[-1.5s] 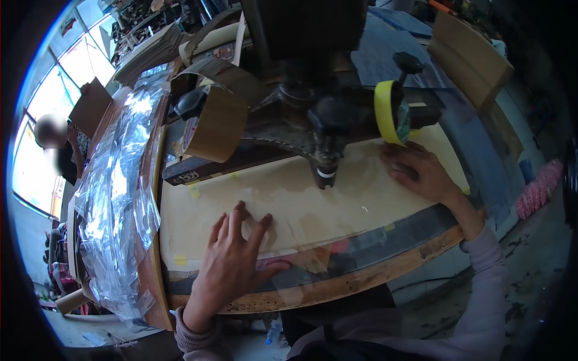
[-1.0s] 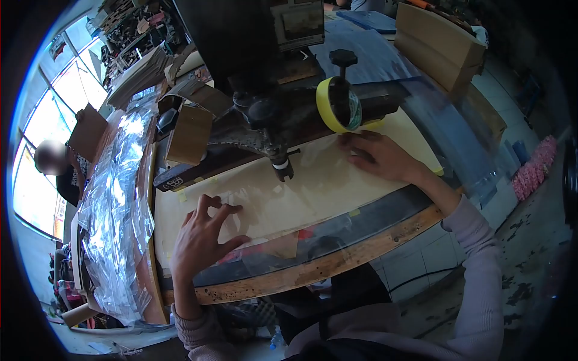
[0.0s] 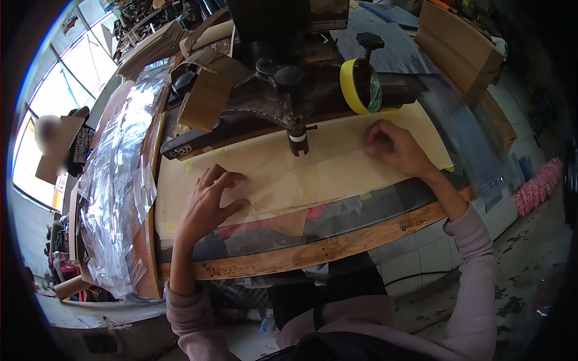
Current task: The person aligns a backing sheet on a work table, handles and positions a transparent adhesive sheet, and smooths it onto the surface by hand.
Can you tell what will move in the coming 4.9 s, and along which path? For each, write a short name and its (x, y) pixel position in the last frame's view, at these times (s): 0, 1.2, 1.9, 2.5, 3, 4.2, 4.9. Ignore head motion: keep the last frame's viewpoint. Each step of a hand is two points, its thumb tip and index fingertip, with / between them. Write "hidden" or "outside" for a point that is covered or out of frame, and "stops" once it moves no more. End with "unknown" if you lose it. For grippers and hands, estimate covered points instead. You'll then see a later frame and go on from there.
transparent plastic sheet: (312, 209) (306, 199) (301, 199) (304, 224) (305, 220) (316, 197) (305, 200)
left hand: (245, 202)/(240, 177) (221, 190)/(219, 165) (213, 185)/(217, 160) (235, 195)/(241, 173) (237, 220)/(249, 187) (270, 189)/(248, 154) (269, 193)/(246, 153)
right hand: (370, 151)/(371, 140) (417, 120)/(413, 119) (412, 116)/(409, 118) (380, 160)/(365, 150) (388, 169)/(364, 162) (369, 142)/(371, 120) (370, 143)/(369, 125)

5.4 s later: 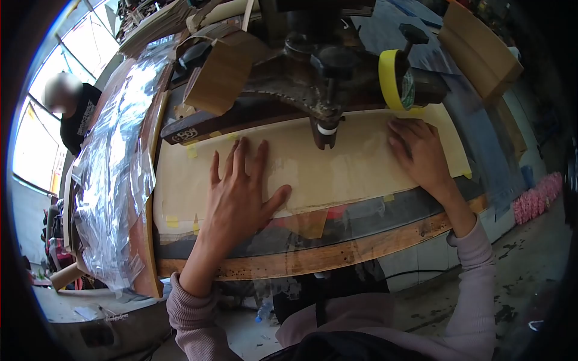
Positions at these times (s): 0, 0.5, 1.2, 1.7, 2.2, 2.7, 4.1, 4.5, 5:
transparent plastic sheet: (330, 203) (329, 201) (328, 202) (329, 202) (326, 201) (325, 204) (328, 230) (329, 235) (329, 225)
left hand: (283, 187)/(258, 142) (281, 180)/(258, 136) (277, 174)/(257, 143) (272, 168)/(257, 144) (275, 169)/(256, 145) (264, 179)/(253, 147) (272, 211)/(260, 183) (261, 219)/(251, 191) (261, 198)/(262, 170)
right hand: (395, 142)/(393, 122) (392, 140)/(392, 119) (396, 138)/(395, 129) (397, 137)/(395, 129) (397, 143)/(395, 131) (395, 149)/(394, 132) (404, 169)/(402, 149) (410, 185)/(411, 168) (406, 165)/(398, 146)

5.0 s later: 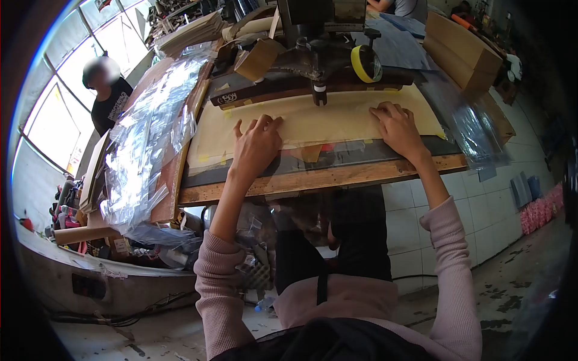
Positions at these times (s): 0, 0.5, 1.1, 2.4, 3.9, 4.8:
transparent plastic sheet: (325, 164) (323, 155) (322, 152) stops
left hand: (276, 136)/(278, 118) (285, 123)/(271, 109) (282, 121)/(280, 105) (279, 115)/(275, 101) (291, 123)/(271, 108) (288, 123)/(269, 106)
right hand: (382, 122)/(375, 109) (379, 109)/(375, 99) stops

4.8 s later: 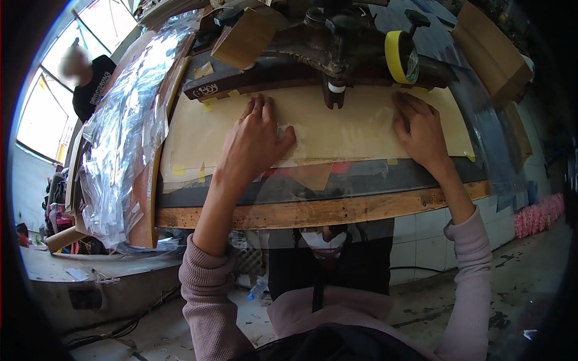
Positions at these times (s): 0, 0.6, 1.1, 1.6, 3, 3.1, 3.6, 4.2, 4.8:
transparent plastic sheet: (331, 165) (332, 165) (331, 165) (330, 165) (335, 198) (335, 180) (335, 167) stops
left hand: (287, 128)/(261, 100) (285, 125)/(262, 97) (285, 125)/(260, 99) (283, 124)/(261, 97) (321, 260)/(315, 242) (318, 226)/(309, 204) (315, 223)/(306, 199) stops
right hand: (401, 116)/(398, 98) (399, 114)/(396, 96) (398, 113)/(395, 95) (397, 113)/(394, 96) (373, 250)/(387, 224) (371, 242)/(384, 210) (368, 218)/(376, 197) (359, 218)/(377, 199) (358, 216)/(375, 197)

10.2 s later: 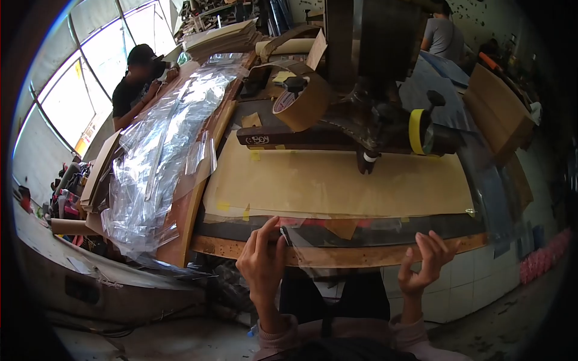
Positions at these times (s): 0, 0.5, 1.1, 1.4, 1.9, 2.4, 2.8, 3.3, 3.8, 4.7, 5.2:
transparent plastic sheet: (352, 221) (353, 222) (358, 230) (359, 230) (359, 238) (373, 258) (377, 256) (375, 250) (368, 231) (390, 221) (403, 224)
left hand: (281, 236)/(275, 219) (294, 218)/(293, 197) (293, 218)/(294, 203) (297, 222)/(295, 205) (301, 226)/(296, 212) (303, 234)/(302, 223) (298, 231)/(302, 222) (297, 228)/(307, 219) (296, 203)/(291, 184) (299, 192)/(281, 153) (291, 194)/(261, 156)
right hand: (413, 249)/(416, 240) (435, 240)/(430, 230) (437, 244)/(434, 232) (441, 249)/(439, 237) (440, 257)/(440, 244) (449, 248)/(447, 238) (461, 246)/(458, 234) (433, 264)/(431, 260) (435, 227)/(437, 210) (482, 197)/(483, 191) (505, 193)/(504, 190)

